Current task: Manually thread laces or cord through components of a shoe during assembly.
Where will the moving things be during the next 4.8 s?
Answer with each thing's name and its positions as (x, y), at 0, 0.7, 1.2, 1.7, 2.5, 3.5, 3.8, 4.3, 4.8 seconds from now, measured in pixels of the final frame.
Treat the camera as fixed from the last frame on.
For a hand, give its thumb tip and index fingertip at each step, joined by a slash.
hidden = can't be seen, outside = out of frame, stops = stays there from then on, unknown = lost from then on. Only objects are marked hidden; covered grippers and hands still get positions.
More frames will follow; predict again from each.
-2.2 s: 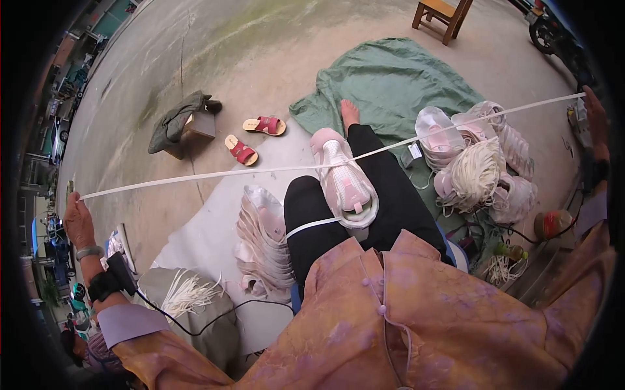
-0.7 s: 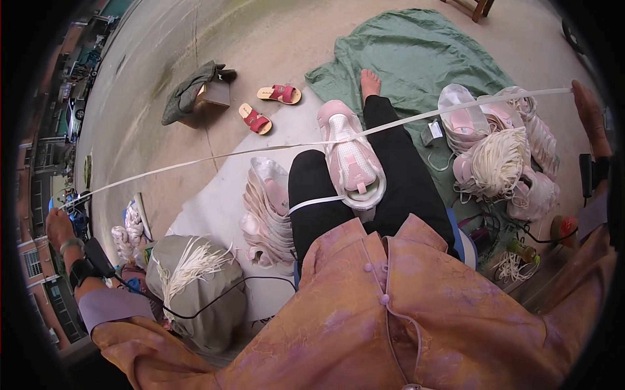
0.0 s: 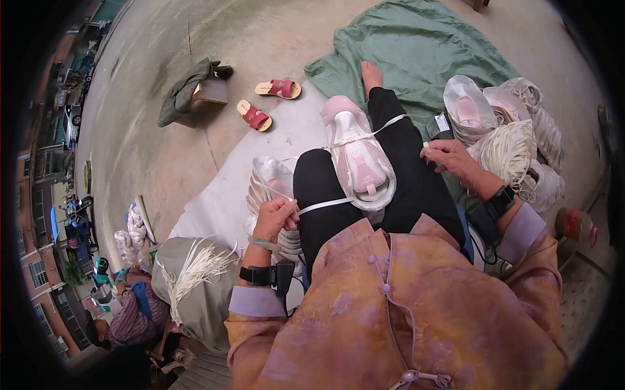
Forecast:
left hand: (290, 201)/(292, 210) (197, 95)/(206, 90) (312, 161)/(315, 164) (358, 162)/(353, 165) (329, 156)/(329, 159) (336, 145)/(336, 150) (339, 144)/(335, 148) (346, 159)/(331, 143) (342, 159)/(336, 152)
right hand: (430, 147)/(430, 156) (371, 134)/(373, 135) (370, 132)/(372, 132) (368, 131)/(368, 131) (367, 137)/(369, 132) (360, 163)/(349, 140) (360, 162)/(349, 140) (360, 155)/(349, 139) (349, 153)/(345, 139)

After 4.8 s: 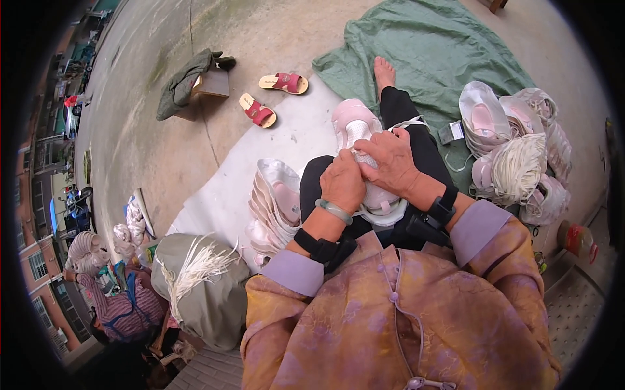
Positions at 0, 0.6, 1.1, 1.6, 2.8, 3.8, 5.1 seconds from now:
white flat shoelace: (358, 154) (352, 152) (353, 151) (370, 149) (364, 156) (363, 153) (372, 159)
left hand: (354, 168)/(347, 160) (347, 169)/(348, 155) (353, 165)/(348, 158) (353, 163)/(338, 148) (341, 147)/(343, 137) unknown
right hand: (362, 164)/(359, 148) (360, 163)/(356, 147) (365, 164)/(368, 161) (509, 209)/(512, 210) (480, 221)/(483, 223) (485, 226)/(487, 225) (376, 180)/(376, 135)

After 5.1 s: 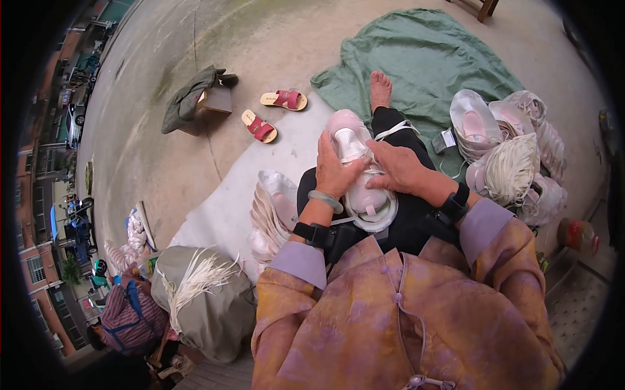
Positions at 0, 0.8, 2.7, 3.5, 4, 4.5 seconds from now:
white flat shoelace: (365, 165) (363, 157) (358, 163) (360, 171) (385, 187) (408, 184)
left hand: (362, 159)/(323, 131) (363, 165)/(333, 131) (135, 310)/(139, 300) (157, 378)/(170, 381) (130, 339)/(126, 321) (184, 224)/(188, 220)
right hand: (370, 184)/(368, 142) (378, 166)/(371, 157) (372, 149)/(372, 155) (371, 151)/(368, 148) (534, 167)/(519, 152) unknown

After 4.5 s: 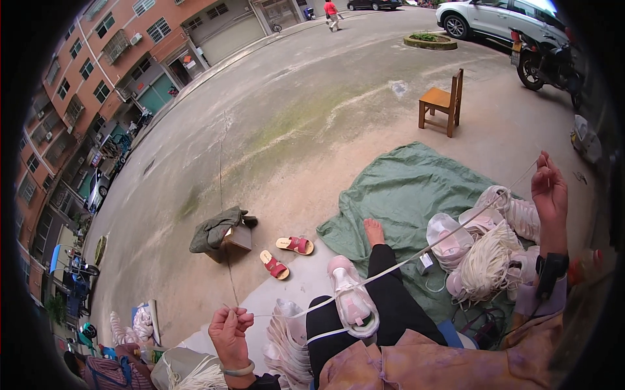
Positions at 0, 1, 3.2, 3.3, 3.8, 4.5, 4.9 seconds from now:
white flat shoelace: (350, 288) (346, 298) (348, 291) (347, 290) (352, 309) stops
left hand: (230, 312)/(233, 311) (339, 296)/(346, 297) (383, 326)/(376, 330) stops
right hand: (550, 164)/(543, 151) (344, 292)/(341, 293) (371, 287)/(373, 286) (360, 286)/(361, 284) (342, 294)/(342, 291) (341, 281)/(341, 280) (339, 290)/(340, 289)

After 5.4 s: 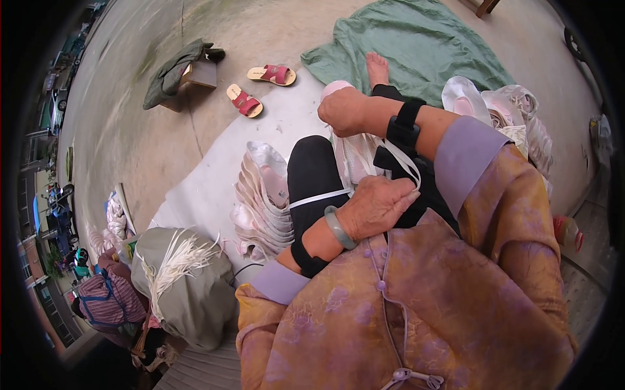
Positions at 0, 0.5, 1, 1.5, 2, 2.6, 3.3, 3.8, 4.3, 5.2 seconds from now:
white flat shoelace: (363, 154) (360, 142) (358, 153) (357, 137) (355, 155) (362, 148) (348, 152) (355, 143) (354, 146) (349, 135)
pink and white shoe upper: (356, 146) (355, 142) (353, 146) (355, 140) (356, 145) (362, 141) (348, 138) (357, 132) (354, 132) (352, 142)
left hand: (414, 195)/(402, 199) (408, 191)/(397, 197) (407, 200)/(397, 202) (402, 196)/(389, 202) (403, 196)/(389, 201) (402, 198)/(391, 201) (412, 190)/(401, 191) (410, 185)/(400, 187) (420, 182)/(408, 194) (404, 198)/(390, 205)
right hand: (340, 129)/(339, 124) (347, 114)/(350, 110) (355, 130)/(353, 129) (351, 129)/(351, 114) (339, 121)/(336, 119) (347, 131)/(352, 125) (351, 123)/(345, 123) (361, 120)/(358, 117) (352, 111)/(358, 105) (357, 122)/(357, 120)

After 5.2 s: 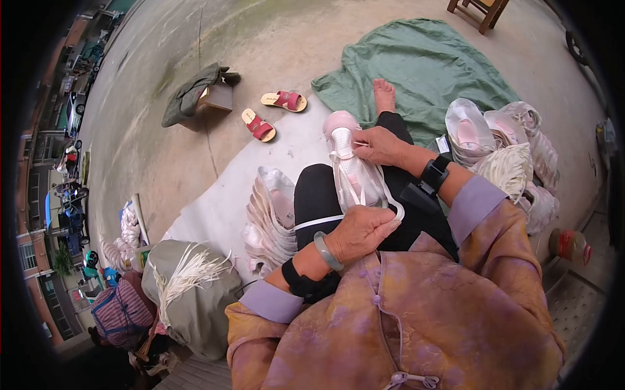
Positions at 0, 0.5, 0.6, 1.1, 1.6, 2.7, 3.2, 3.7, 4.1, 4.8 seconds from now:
white flat shoelace: (349, 163) (352, 159) (351, 159) (355, 160) (357, 163) (364, 163) (365, 161) (362, 168) (370, 167) (380, 174)
left hand: (396, 222)/(384, 229) (396, 225)/(384, 228) (395, 224)/(383, 229) (393, 200)/(396, 218) (428, 244)/(409, 247) (460, 232)/(449, 229) (458, 229)/(448, 226) (453, 250)/(444, 243) (397, 280)/(402, 268) (378, 209)/(384, 204)
right hand: (358, 150)/(358, 147) (369, 151)/(373, 150) (371, 148)/(374, 148) (346, 141)/(360, 135) (357, 142)/(367, 138) (385, 186)/(382, 176) (390, 185)/(386, 177) (360, 175)/(358, 163) (394, 176)/(387, 173) (423, 192)/(413, 194)

